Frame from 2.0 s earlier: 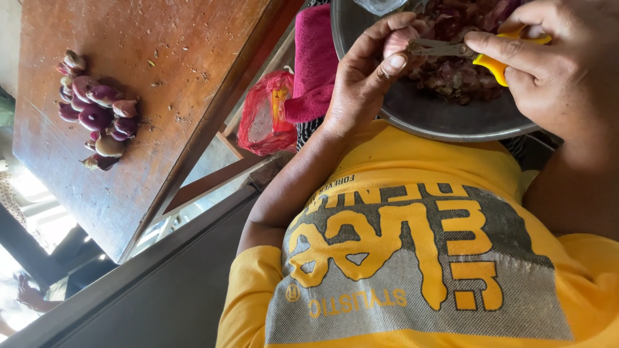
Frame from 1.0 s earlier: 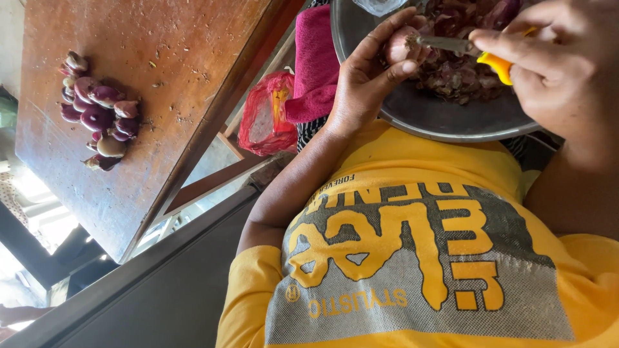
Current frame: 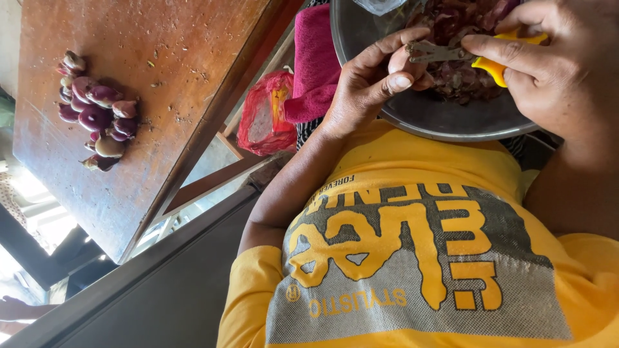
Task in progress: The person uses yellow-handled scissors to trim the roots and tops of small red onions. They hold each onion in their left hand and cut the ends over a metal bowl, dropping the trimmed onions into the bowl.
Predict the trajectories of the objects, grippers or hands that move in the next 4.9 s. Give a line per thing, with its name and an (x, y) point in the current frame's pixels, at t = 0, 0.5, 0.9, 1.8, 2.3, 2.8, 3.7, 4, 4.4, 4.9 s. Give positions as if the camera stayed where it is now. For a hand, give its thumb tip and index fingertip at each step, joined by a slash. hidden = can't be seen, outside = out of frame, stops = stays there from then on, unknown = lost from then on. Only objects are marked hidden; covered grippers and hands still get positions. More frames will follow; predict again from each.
yellow-handled scissors: (477, 54) (472, 56) (471, 59) (478, 49) (479, 50) (477, 52) (482, 49) (498, 28) (480, 53) (476, 55)
small pink peeled onion: (406, 62) (405, 61) (400, 58) (403, 43) (406, 54) (406, 57) (407, 52) (403, 51) (400, 50) (404, 45)
left hand: (410, 76)/(419, 35) (419, 81)/(416, 35) (424, 74)/(411, 34) (414, 61)/(408, 14) (417, 70)/(410, 27) (424, 73)/(413, 30) (421, 71)/(409, 28) (416, 71)/(399, 31) (404, 71)/(398, 26) (392, 63)/(407, 14)
right hand: (489, 30)/(469, 37) (488, 35)/(465, 41) (486, 45)/(465, 42) (502, 39)/(473, 29) (478, 32)/(475, 37) (494, 29)/(472, 36) (502, 32)/(476, 31) (532, 35)/(497, 9) (505, 40)/(474, 32) (498, 36)/(469, 38)

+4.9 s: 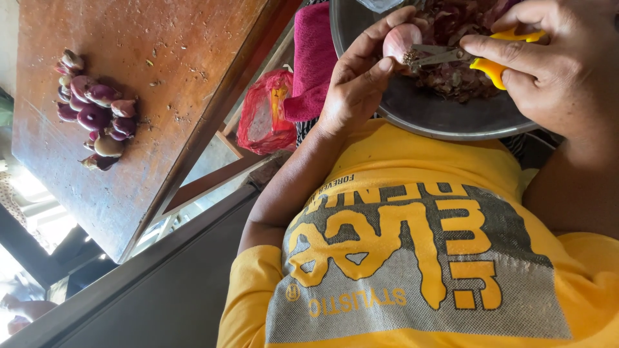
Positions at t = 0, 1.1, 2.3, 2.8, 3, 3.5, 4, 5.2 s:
left hand: (391, 61)/(406, 12) (389, 53)/(399, 18) (387, 47)/(401, 24) (379, 39)/(410, 30) (378, 38)/(408, 28) (379, 41)/(400, 24) (390, 48)/(398, 25) (394, 50)/(399, 32)
right hand: (497, 34)/(468, 37) (477, 34)/(473, 35) (479, 32)/(477, 31) (513, 27)/(482, 27) (488, 30)/(473, 38) (480, 32)/(472, 36) (477, 33)/(477, 33) (472, 32)/(471, 40)

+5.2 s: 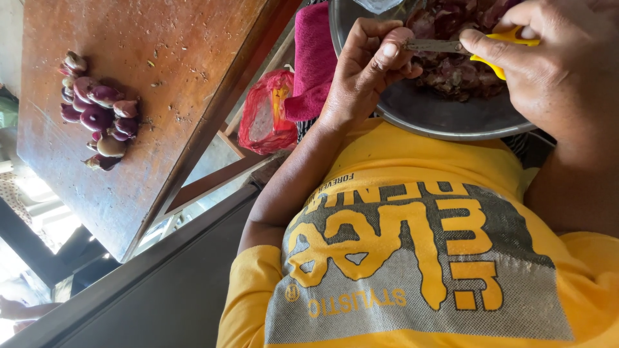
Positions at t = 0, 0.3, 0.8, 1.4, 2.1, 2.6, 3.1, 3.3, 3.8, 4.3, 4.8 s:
yellow-handled scissors: (474, 49) (476, 49) (473, 51) (476, 51) (477, 46) (478, 50) (477, 50) (485, 42) (477, 51) (474, 53) (481, 47)
left hand: (391, 49)/(397, 31) (392, 48)/(399, 33) (392, 47)/(399, 33) (390, 47)/(399, 32) (383, 40)/(404, 34) (386, 44)/(400, 33) (391, 45)/(400, 31) (388, 45)/(401, 30) (387, 45)/(398, 29) (384, 39)/(405, 39) (389, 40)/(408, 40)
right hand: (470, 31)/(470, 38) (482, 31)/(467, 34) (477, 31)/(466, 38) (483, 30)/(469, 34) (481, 30)/(473, 30) (476, 31)/(474, 38) (476, 31)/(472, 38) (490, 25)/(480, 26) (477, 34)/(479, 34) (481, 32)/(469, 38) (486, 30)/(476, 32)

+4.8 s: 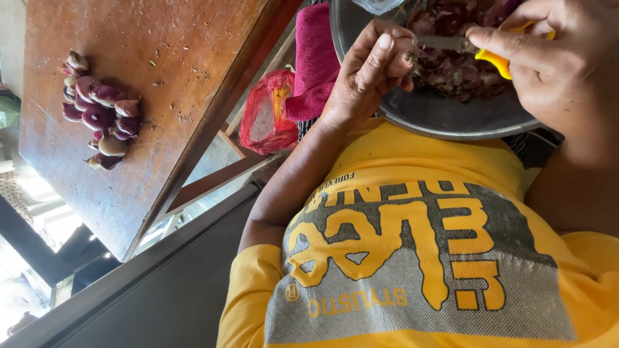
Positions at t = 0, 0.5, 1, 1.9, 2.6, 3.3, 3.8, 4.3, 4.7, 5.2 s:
yellow-handled scissors: (481, 47) (474, 53) (472, 53) (471, 52) (474, 50) (470, 47) (466, 59) (462, 68) (454, 70) (460, 76)
small pink peeled onion: (401, 55) (398, 55) (396, 55) (394, 47) (397, 45) (293, 76) (222, 162) hidden hidden hidden
large metal bowl: (455, 46) (455, 46) (455, 46) (455, 46) (455, 46) (455, 46) (455, 46) (455, 46) (455, 46) outside
left hand: (389, 41)/(408, 41) (390, 39)/(402, 47) (386, 39)/(405, 41) (382, 39)/(398, 31) (388, 41)/(400, 30) (273, 89)/(279, 64) (216, 164)/(218, 153) (268, 119)/(266, 111) (289, 116)/(285, 118) (344, 74)/(342, 58)
right hand: (486, 31)/(476, 33) (479, 29)/(465, 42) (485, 32)/(464, 40) (501, 30)/(465, 38) (492, 33)/(467, 36) (495, 43)/(467, 30) unknown

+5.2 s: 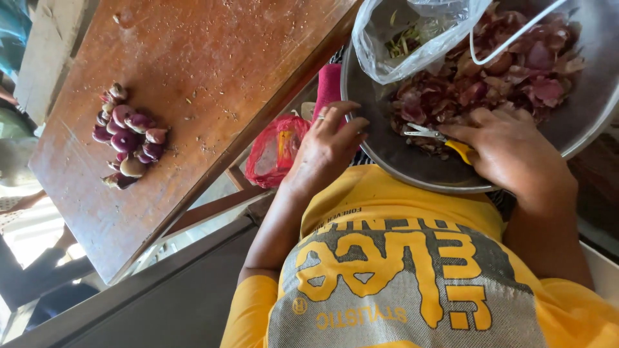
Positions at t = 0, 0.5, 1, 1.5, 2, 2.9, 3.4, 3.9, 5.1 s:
yellow-handled scissors: (451, 140) (451, 128) (562, 86) (614, 107) outside (551, 121) (547, 123) (586, 126) (591, 149)
small onion with dry brown skin: hidden hidden hidden hidden (516, 79) (469, 100) (463, 107) (444, 116) hidden
left hand: (362, 131)/(362, 119) (393, 115)/(397, 114) (456, 100)/(485, 96) (517, 67)/(502, 74) (501, 88)/(533, 61) (450, 106)/(471, 80) (451, 114)/(470, 88) (446, 128)/(454, 105) (493, 130)/(490, 132)
right hand: (475, 159)/(445, 129) (485, 146)/(449, 121) (588, 112)/(573, 65) outside outside (581, 126)/(551, 99) (577, 131)/(549, 102) outside/(585, 106) (604, 162)/(594, 136)

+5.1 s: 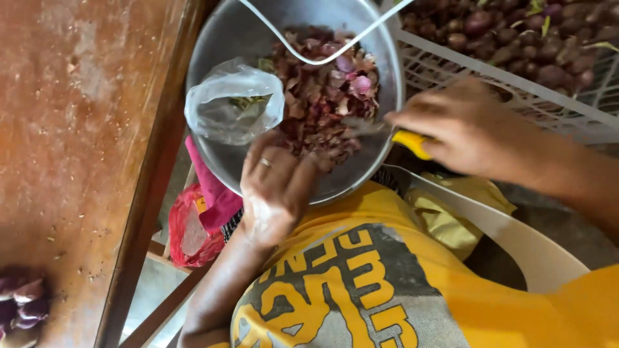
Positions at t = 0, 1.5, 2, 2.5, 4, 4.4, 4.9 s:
yellow-handled scissors: (397, 130) (336, 154) (331, 148) (293, 129) (276, 124) stops
red onion with a green sprout: hidden hidden hidden (460, 46) (318, 123) stops
left hand: (313, 155)/(312, 157) (317, 164)/(326, 153) (301, 176)/(320, 153) (293, 139)/(292, 132) (277, 133)/(274, 127) stops

